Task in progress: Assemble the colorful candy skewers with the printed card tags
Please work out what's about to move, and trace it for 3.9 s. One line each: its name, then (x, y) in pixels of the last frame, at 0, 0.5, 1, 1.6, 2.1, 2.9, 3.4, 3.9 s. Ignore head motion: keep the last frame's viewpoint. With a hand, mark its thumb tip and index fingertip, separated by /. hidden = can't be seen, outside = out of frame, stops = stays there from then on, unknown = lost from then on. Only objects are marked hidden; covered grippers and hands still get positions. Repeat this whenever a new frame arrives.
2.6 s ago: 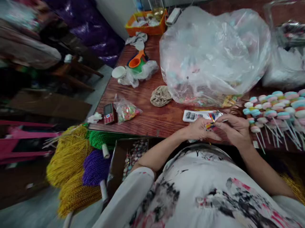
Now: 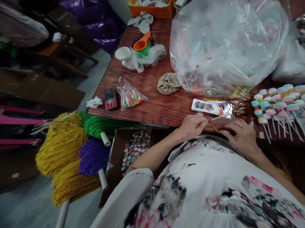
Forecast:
wrapped pastel candy skewer: (206, 124) (208, 123) (218, 115) (217, 117) (219, 118) (214, 139) hidden hidden
gold twist tie: (215, 129) (224, 120) (224, 112) (221, 112) (224, 112) hidden hidden hidden
left hand: (207, 123)/(207, 129) (214, 117)/(214, 119) (224, 113)/(223, 119) (223, 111)/(221, 115) (224, 115)/(223, 118) (227, 146)/(225, 145) (231, 127)/(222, 126) unknown
right hand: (221, 129)/(223, 127) (232, 121)/(229, 119) (226, 113)/(233, 88) (224, 117)/(223, 116) (224, 118)/(223, 118) (235, 144)/(226, 144) (224, 123)/(223, 126) (220, 108)/(219, 112)

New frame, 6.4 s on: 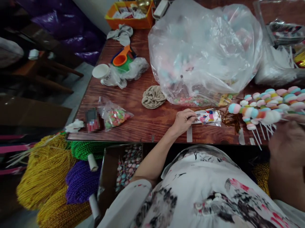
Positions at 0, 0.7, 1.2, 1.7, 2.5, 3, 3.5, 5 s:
pastel candy skewer with white end: hidden (223, 134) (234, 120) (227, 119) (218, 118) (211, 118) (205, 120) (206, 124)
clear printed candy sleeve: (208, 117) (207, 117) (209, 117) (209, 117) (211, 118) (210, 118) (202, 119) (205, 124)
left hand: (195, 117)/(198, 119) (201, 109)/(198, 112) (198, 115)/(197, 118) (201, 117)/(199, 118) (203, 121)/(202, 122) (207, 131)/(205, 114) (215, 130)/(209, 120) (214, 129)/(210, 124)

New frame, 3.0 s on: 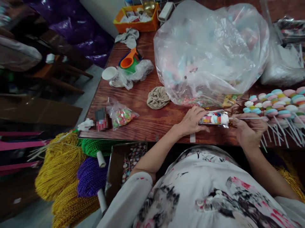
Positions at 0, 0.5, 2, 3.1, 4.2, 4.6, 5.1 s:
pastel candy skewer with white end: (214, 119) (208, 121) (209, 125) (207, 128) (211, 127) (209, 132) (206, 133)
clear printed candy sleeve: (213, 119) (205, 120) (208, 125) (205, 128) (209, 127) (206, 131) (205, 133)
left hand: (210, 132)/(208, 115) (218, 131)/(213, 121) (218, 129)/(214, 125) (217, 138)/(216, 132) (200, 132)/(206, 120) (209, 145)/(202, 138) (204, 136)/(203, 132)
right hand: (234, 118)/(237, 117) (229, 120)/(227, 118) (220, 124)/(219, 126) (233, 123)/(235, 116) (232, 129)/(228, 130) (233, 135)/(226, 135) (218, 133)/(219, 138)

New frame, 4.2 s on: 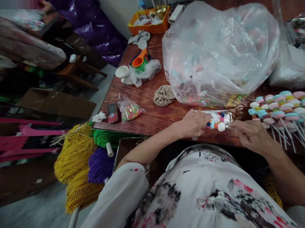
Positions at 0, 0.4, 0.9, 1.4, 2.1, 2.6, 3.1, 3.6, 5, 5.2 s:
pastel candy skewer with white end: (213, 125) (211, 130) (208, 131) (207, 130) (203, 134) (205, 133) (204, 134) (203, 133) (201, 134) (198, 133)
clear printed candy sleeve: (211, 125) (208, 129) (207, 131) (206, 130) (202, 134) (203, 134) (203, 134) (202, 133) (200, 134) (197, 133)
left hand: (203, 130)/(209, 119) (210, 142)/(204, 135) (206, 134)/(205, 131) (209, 135)/(207, 130) (213, 152)/(203, 140) (204, 140)/(203, 135) (204, 139)/(203, 134) (200, 139)/(202, 132) (207, 141)/(201, 136) (206, 143)/(201, 135)
right hand: (235, 128)/(230, 129) (234, 134)/(227, 134) (220, 132)/(221, 137) (215, 130)/(214, 132) (221, 133)/(216, 132) (226, 131)/(226, 135) (216, 133)/(216, 137) (223, 131)/(222, 133) (214, 134)/(213, 137) (218, 133)/(212, 133)

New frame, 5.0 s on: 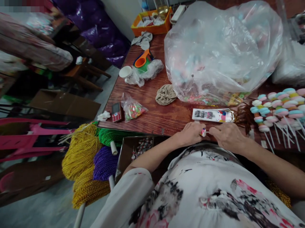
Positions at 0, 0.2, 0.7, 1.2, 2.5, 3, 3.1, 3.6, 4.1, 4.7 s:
pastel candy skewer with white end: (203, 132) (200, 131) (202, 132) (199, 132) (201, 143) (203, 136) (202, 139) (206, 136) (193, 127) (187, 123)
clear printed candy sleeve: (202, 132) (199, 131) (201, 132) (197, 132) (198, 144) (201, 136) (200, 138) (205, 136) (190, 126) (185, 121)
left hand: (208, 139)/(202, 134) (207, 141)/(202, 133) (198, 133)/(200, 130) (205, 145)/(204, 135) (205, 149)/(209, 150) (210, 145)/(211, 133) (206, 152)/(211, 135) (204, 137)/(205, 136) (204, 139)/(196, 138) (193, 133)/(191, 132)
right hand: (216, 131)/(214, 135) (219, 131)/(213, 130) (219, 130)/(220, 135) (223, 128)/(219, 131) (231, 139)/(222, 142) (225, 133)/(221, 138) (226, 136)/(220, 140) (225, 136)/(221, 140) (217, 137)/(215, 138) (204, 138)/(203, 136)

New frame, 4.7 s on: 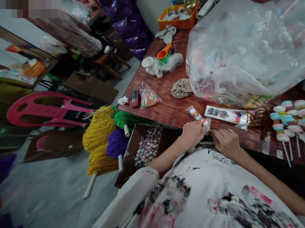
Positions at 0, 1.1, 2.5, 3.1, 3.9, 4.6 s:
pastel candy skewer with white end: (199, 117) (199, 120) (220, 135) (202, 144) (205, 112) (201, 117)
clear printed candy sleeve: (197, 115) (198, 120) (220, 137) (200, 145) (205, 113) (201, 119)
left hand: (203, 128)/(200, 127) (208, 132)/(209, 137) (221, 123)/(222, 130) (222, 140)/(213, 144) (209, 107)/(211, 112) (208, 105)/(209, 111)
right hand: (214, 135)/(212, 133) (218, 127)/(214, 126) (222, 123)/(222, 122) (226, 137)/(219, 137) (234, 105)/(234, 108) (233, 105)/(234, 106)

